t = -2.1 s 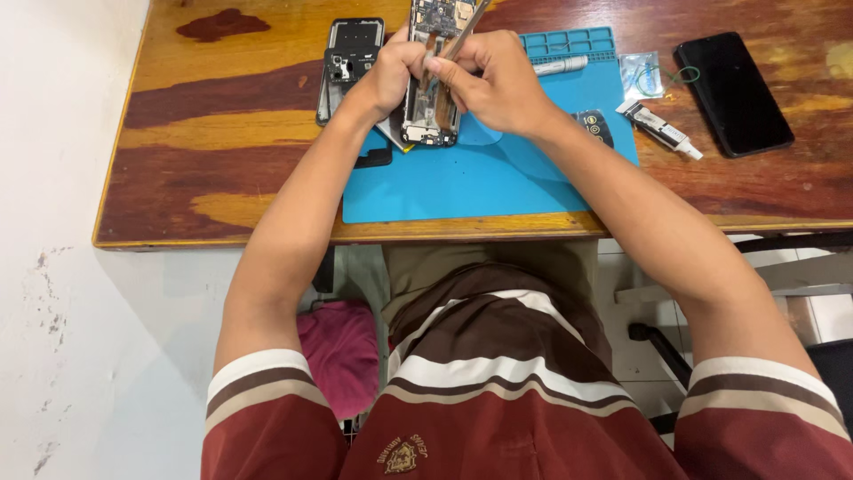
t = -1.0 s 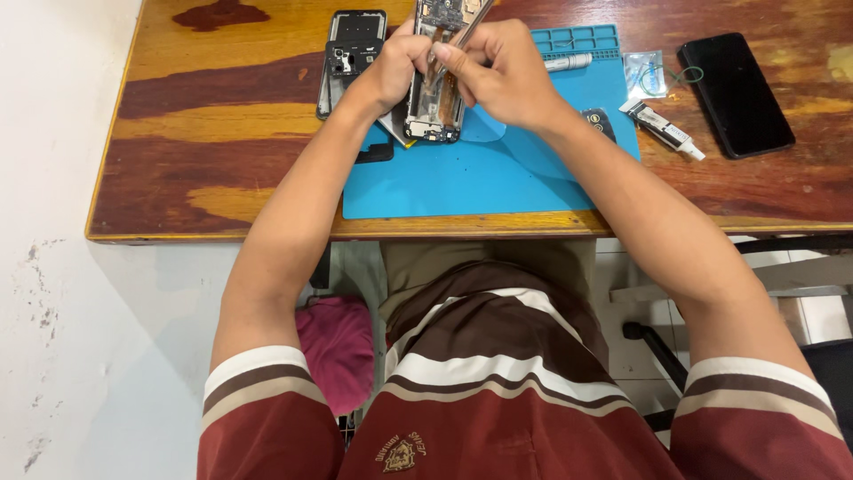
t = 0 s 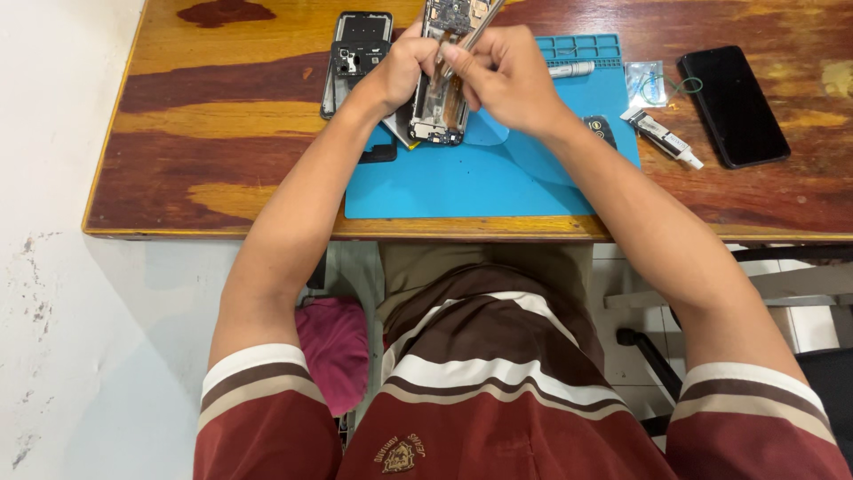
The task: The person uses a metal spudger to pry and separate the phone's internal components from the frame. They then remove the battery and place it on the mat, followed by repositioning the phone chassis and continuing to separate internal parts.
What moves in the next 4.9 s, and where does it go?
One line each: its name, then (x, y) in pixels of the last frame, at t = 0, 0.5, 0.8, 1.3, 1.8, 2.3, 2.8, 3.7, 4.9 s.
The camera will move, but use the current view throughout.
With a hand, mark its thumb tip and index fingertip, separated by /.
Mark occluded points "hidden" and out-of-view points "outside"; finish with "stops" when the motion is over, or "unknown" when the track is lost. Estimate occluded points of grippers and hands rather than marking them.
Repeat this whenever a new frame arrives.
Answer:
phone chassis with circuit board: (445, 63) (438, 46) (437, 47) (445, 56) (443, 54) (442, 52) (445, 60) (443, 61) (454, 60)
metal spudger: (477, 29) (508, 19) (519, 7) (517, 10) (514, 8) (522, 1) (503, 11) (494, 19) (504, 14)
left hand: (433, 54)/(458, 35) (419, 44)/(471, 12) (417, 36)/(479, 6) (422, 46)/(485, 17) (421, 47)/(482, 14) (420, 44)/(480, 12) (431, 58)/(481, 42) (434, 48)/(471, 47) (445, 47)/(472, 37)
right hand: (447, 50)/(454, 79) (497, 1)/(502, 38) outside/(521, 10) outside/(517, 4) outside/(518, 7) outside/(534, 11) (474, 26)/(471, 32) (465, 33)/(463, 42) (473, 29)/(473, 40)

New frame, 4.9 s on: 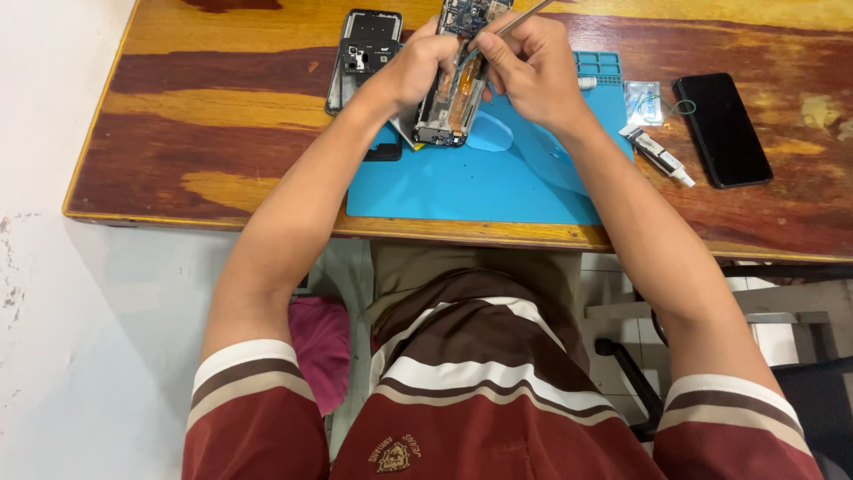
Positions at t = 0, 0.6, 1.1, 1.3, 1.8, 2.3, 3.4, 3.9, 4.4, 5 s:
left hand: (450, 53)/(477, 46) (453, 54)/(478, 42) (451, 59)/(481, 46) (456, 55)/(485, 49) (456, 52)/(481, 58) (452, 54)/(475, 57) (450, 44)/(455, 56) (452, 45)/(459, 63) (445, 52)/(466, 57) (448, 46)/(462, 52)
right hand: (481, 37)/(480, 48) (485, 35)/(480, 49) (483, 34)/(485, 45) (481, 37)/(485, 45) (476, 44)/(477, 55) (478, 43)/(479, 54) (467, 51)/(468, 64) stops

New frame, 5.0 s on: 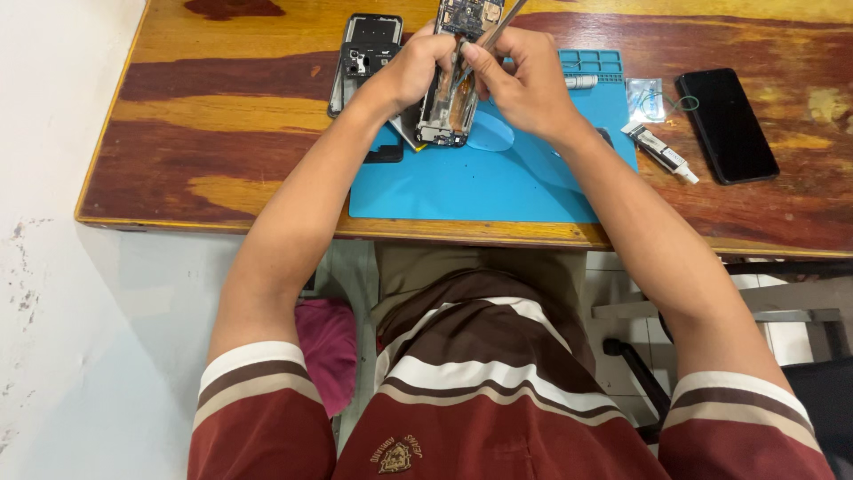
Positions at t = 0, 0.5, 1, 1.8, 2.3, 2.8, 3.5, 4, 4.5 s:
metal spudger: (497, 31) (495, 31) (494, 37) (493, 40) (492, 43) (495, 52) (498, 52) (491, 56) (511, 58)
left hand: (450, 48)/(464, 53) (448, 53)/(464, 56) (447, 49)/(453, 52) (452, 47)/(461, 56) (448, 47)/(458, 56) (447, 50)/(480, 43) (445, 77)/(476, 49) (444, 66)/(462, 55) (451, 67)/(483, 48)
right hand: (467, 50)/(470, 66) (465, 50)/(465, 64) (460, 66)/(464, 76) (464, 60)/(468, 73) (461, 69)/(467, 83) (460, 85)/(462, 93) (461, 95)/(466, 96) (453, 108)/(469, 118) (477, 94)/(501, 108)

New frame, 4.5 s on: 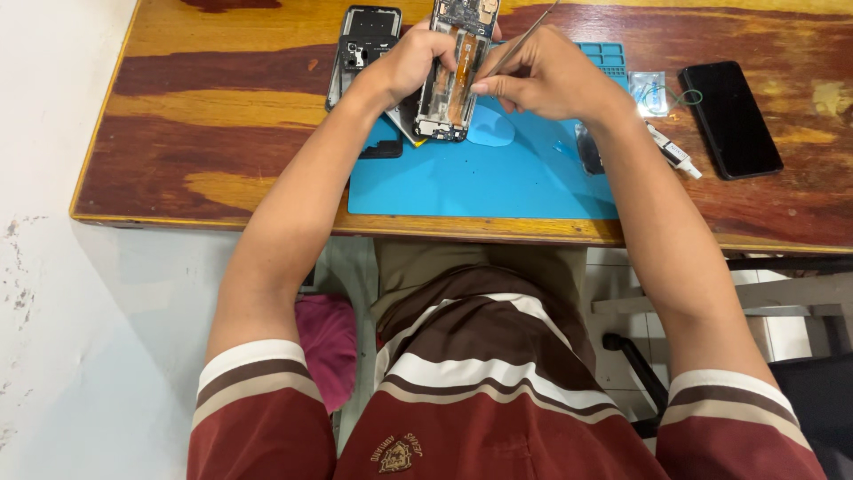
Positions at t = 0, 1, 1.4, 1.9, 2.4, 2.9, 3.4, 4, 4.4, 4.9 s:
phone chassis with circuit board: (454, 61) (454, 69) (448, 53) (424, 13) (429, 24) (444, 43) (451, 56) stops
metal spudger: (512, 51) (502, 61) (521, 44) (510, 50) (516, 46) (532, 24) (523, 36) (509, 42) (506, 30) (501, 21)
left hand: (451, 60)/(483, 40) (445, 63)/(471, 59) (436, 50)/(479, 31) (422, 18)/outside (432, 12)/(459, 12) (443, 39)/(475, 47) (447, 49)/(486, 39) (454, 46)/(488, 39) (461, 41)/(477, 54) (451, 42)/(459, 60)
right hand: (477, 88)/(501, 102) (472, 106)/(495, 111) (485, 83)/(486, 75) (474, 37)/(477, 30) (473, 29)/(476, 21) (480, 46)/(493, 44) (481, 77)/(483, 73) (474, 83)/(475, 82) (478, 70)/(488, 71) (476, 63)/(494, 75)

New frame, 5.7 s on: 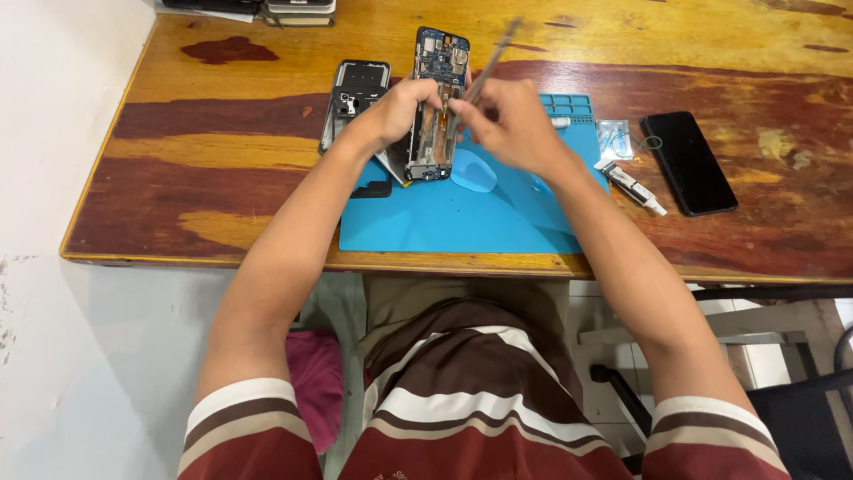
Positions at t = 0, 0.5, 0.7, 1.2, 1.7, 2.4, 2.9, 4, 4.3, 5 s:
metal spudger: (485, 75) (496, 79) (503, 74) (482, 91) (491, 80) (476, 90) (474, 93) (463, 116) (465, 112) (464, 107)
left hand: (432, 96)/(453, 113) (430, 99)/(466, 96) (427, 100)/(465, 95) (427, 96)/(452, 100) (425, 101)/(454, 100) (428, 94)/(433, 109) (425, 94)/(425, 112) (423, 93)/(428, 107) (423, 92)/(428, 107) (431, 89)/(443, 102)
right hand: (455, 105)/(459, 112) (461, 118)/(465, 123) (462, 111)/(472, 120) (451, 130)/(457, 131) (456, 120)/(462, 123) (442, 127)/(460, 137) (439, 124)/(444, 125) (437, 146)/(441, 147) stops

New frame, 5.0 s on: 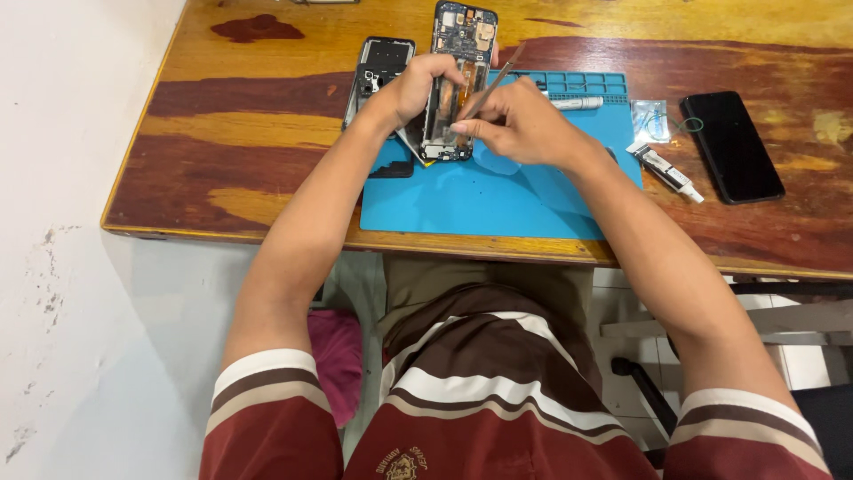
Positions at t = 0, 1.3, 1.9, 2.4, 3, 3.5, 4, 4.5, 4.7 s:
phone chassis with circuit board: (457, 81) (471, 70) (481, 43) (516, 23) (533, 15) (525, 19) (520, 22) (487, 53) (478, 54)
metal spudger: (490, 87) (506, 32) (524, 19) (569, 2) (585, 2) (574, 4) (570, 8) (535, 15) (532, 14)
display panel with orange flex cable: hidden hidden hidden (470, 61) (427, 77) (353, 101) (361, 120) (371, 126) (371, 126)
left hand: (457, 69)/(469, 82) (431, 14)/(496, 43) outside/(490, 15) outside/(473, 6) (421, 27)/outside (373, 47)/(359, 33) (380, 72)/(353, 68) (457, 51)/(448, 3) (464, 25)/outside
right hand: (458, 128)/(462, 130) (473, 86)/(515, 69) (471, 87)/(525, 55) (505, 50)/(558, 41) (516, 33)/(572, 32) (511, 43)/(563, 36) (506, 45)/(560, 40) (521, 42)/(478, 46) (516, 35)/(492, 44)

